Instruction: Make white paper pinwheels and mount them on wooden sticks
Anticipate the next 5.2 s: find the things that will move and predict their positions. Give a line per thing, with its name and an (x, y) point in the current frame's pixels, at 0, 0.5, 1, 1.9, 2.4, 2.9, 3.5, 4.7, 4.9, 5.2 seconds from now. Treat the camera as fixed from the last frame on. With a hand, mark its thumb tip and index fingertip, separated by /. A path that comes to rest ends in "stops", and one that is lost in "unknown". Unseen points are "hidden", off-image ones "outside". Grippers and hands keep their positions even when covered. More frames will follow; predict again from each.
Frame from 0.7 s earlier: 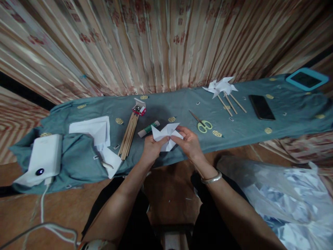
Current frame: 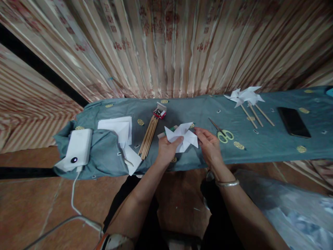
white paper pinwheel: (182, 137) (162, 129) (141, 124) (142, 124) (143, 125) (144, 124) (145, 123) (158, 129) (172, 133) (181, 135)
left hand: (185, 137)/(182, 136) (164, 129)/(162, 128) (142, 124)/(142, 123) (143, 124)/(142, 124) (144, 124)/(143, 124) (146, 124)/(144, 124) (147, 124)/(145, 124) (161, 129)/(159, 129) (174, 134)/(171, 132) (183, 135)/(181, 135)
right hand: (196, 130)/(194, 130) (181, 120)/(178, 120) (162, 110)/(161, 112) (160, 111)/(158, 111) (159, 112)/(158, 110) (159, 112)/(158, 111) (159, 111)/(158, 110) (191, 139)/(191, 141) (193, 146)/(191, 148) (193, 148)/(191, 149)

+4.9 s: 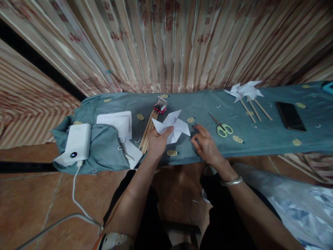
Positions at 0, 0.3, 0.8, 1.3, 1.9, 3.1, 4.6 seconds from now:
white paper pinwheel: (173, 126) (182, 129) (191, 131) (199, 135) (198, 136) stops
left hand: (175, 127)/(172, 126) (184, 129)/(182, 129) (194, 132)/(190, 133) (203, 136)/(200, 136) (201, 138)/(199, 138) (200, 141)/(198, 140) (203, 140)/(199, 141)
right hand: (193, 140)/(191, 142) (193, 142)/(192, 143) (206, 138)/(205, 141) (205, 139)/(202, 141) (203, 140)/(203, 141) stops

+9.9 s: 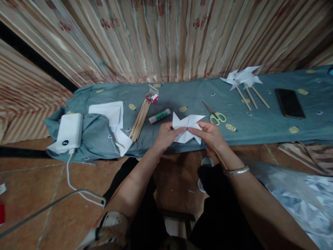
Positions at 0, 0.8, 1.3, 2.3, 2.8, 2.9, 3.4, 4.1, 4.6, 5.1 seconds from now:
white paper pinwheel: (187, 128) (185, 128) (186, 124) (183, 120) (182, 121) (182, 121) (185, 137) stops
wooden stick: hidden hidden hidden hidden (148, 112) (150, 112) (167, 132) (174, 141) (175, 143) (175, 145)
green and white glue stick: (160, 116) (160, 116) (160, 115) (165, 111) stops
left hand: (189, 129)/(185, 128) (188, 130)/(184, 126) (160, 118)/(161, 113) (146, 114)/(148, 112) (147, 114)/(149, 115) (149, 113)/(151, 113) (169, 133)/(169, 135) (174, 137)/(175, 147) (174, 139)/(170, 152) (175, 141)/(171, 153)
right hand: (188, 129)/(187, 126) (185, 128)/(185, 128) (186, 124)/(186, 124) (184, 121)/(184, 120) (183, 121)/(182, 121) (183, 121)/(183, 121) (188, 141)/(185, 139) (196, 137)/(189, 133) (197, 137)/(191, 131) (196, 139)/(191, 131)

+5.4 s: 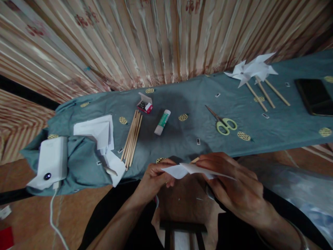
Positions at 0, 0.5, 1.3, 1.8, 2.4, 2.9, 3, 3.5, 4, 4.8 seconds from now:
white paper pinwheel: (191, 170) (191, 172) (194, 157) (189, 158) stops
wooden stick: (178, 174) (178, 173) (178, 171) (175, 170) (174, 171) (171, 196) (172, 196) (176, 196) stops
left hand: (178, 173)/(172, 187) (178, 174)/(172, 185) (180, 168)/(181, 177) (176, 171)/(181, 173) (176, 173)/(179, 170) (182, 177)/(186, 179) (183, 178)/(186, 180) (185, 178)/(187, 179) (187, 178)/(188, 175) (186, 177)/(188, 181)
right hand: (208, 174)/(197, 169) (208, 177)/(197, 171) (197, 160)/(193, 157) (190, 160)/(190, 158) (190, 159)/(190, 158) (188, 159)/(186, 155) (187, 160)/(185, 156) (191, 157)/(188, 155) (192, 156)/(191, 156) (190, 157)/(192, 157)

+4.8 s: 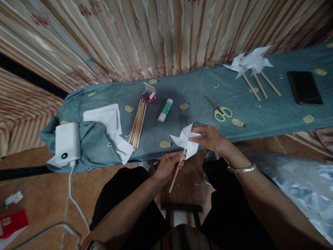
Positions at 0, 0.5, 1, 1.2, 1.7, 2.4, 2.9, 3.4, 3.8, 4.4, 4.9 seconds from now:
white paper pinwheel: (187, 140) (187, 140) (187, 140) (187, 140) (187, 140) (193, 133) (195, 111) (191, 101) (179, 95) (179, 92) (187, 89)
wooden stick: (178, 168) (178, 168) (178, 169) (178, 170) (178, 168) (181, 162) (186, 143) (185, 131) (178, 126) (178, 124) (183, 121)
small metal thumbtack: hidden hidden hidden hidden hidden (194, 131) (196, 110) (191, 101) (179, 94) (179, 92) (187, 88)
left hand: (186, 153)/(187, 158) (187, 154)/(187, 157) (186, 155)/(187, 157) (186, 156)/(188, 157) (187, 155)/(188, 156) (192, 147)/(192, 147) (194, 127)/(194, 129) (191, 118)/(191, 119) (181, 111)/(182, 112) (181, 112)/(181, 112) (187, 120)/(186, 117)
right hand: (190, 139)/(191, 140) (190, 139)/(192, 141) (189, 140)/(192, 140) (188, 142)/(192, 140) (187, 143)/(191, 139) (196, 121)/(195, 126) (200, 108)/(195, 111) (202, 108)/(199, 113) (182, 129)/(182, 134) (173, 140)/(179, 142) (189, 124)/(190, 130)

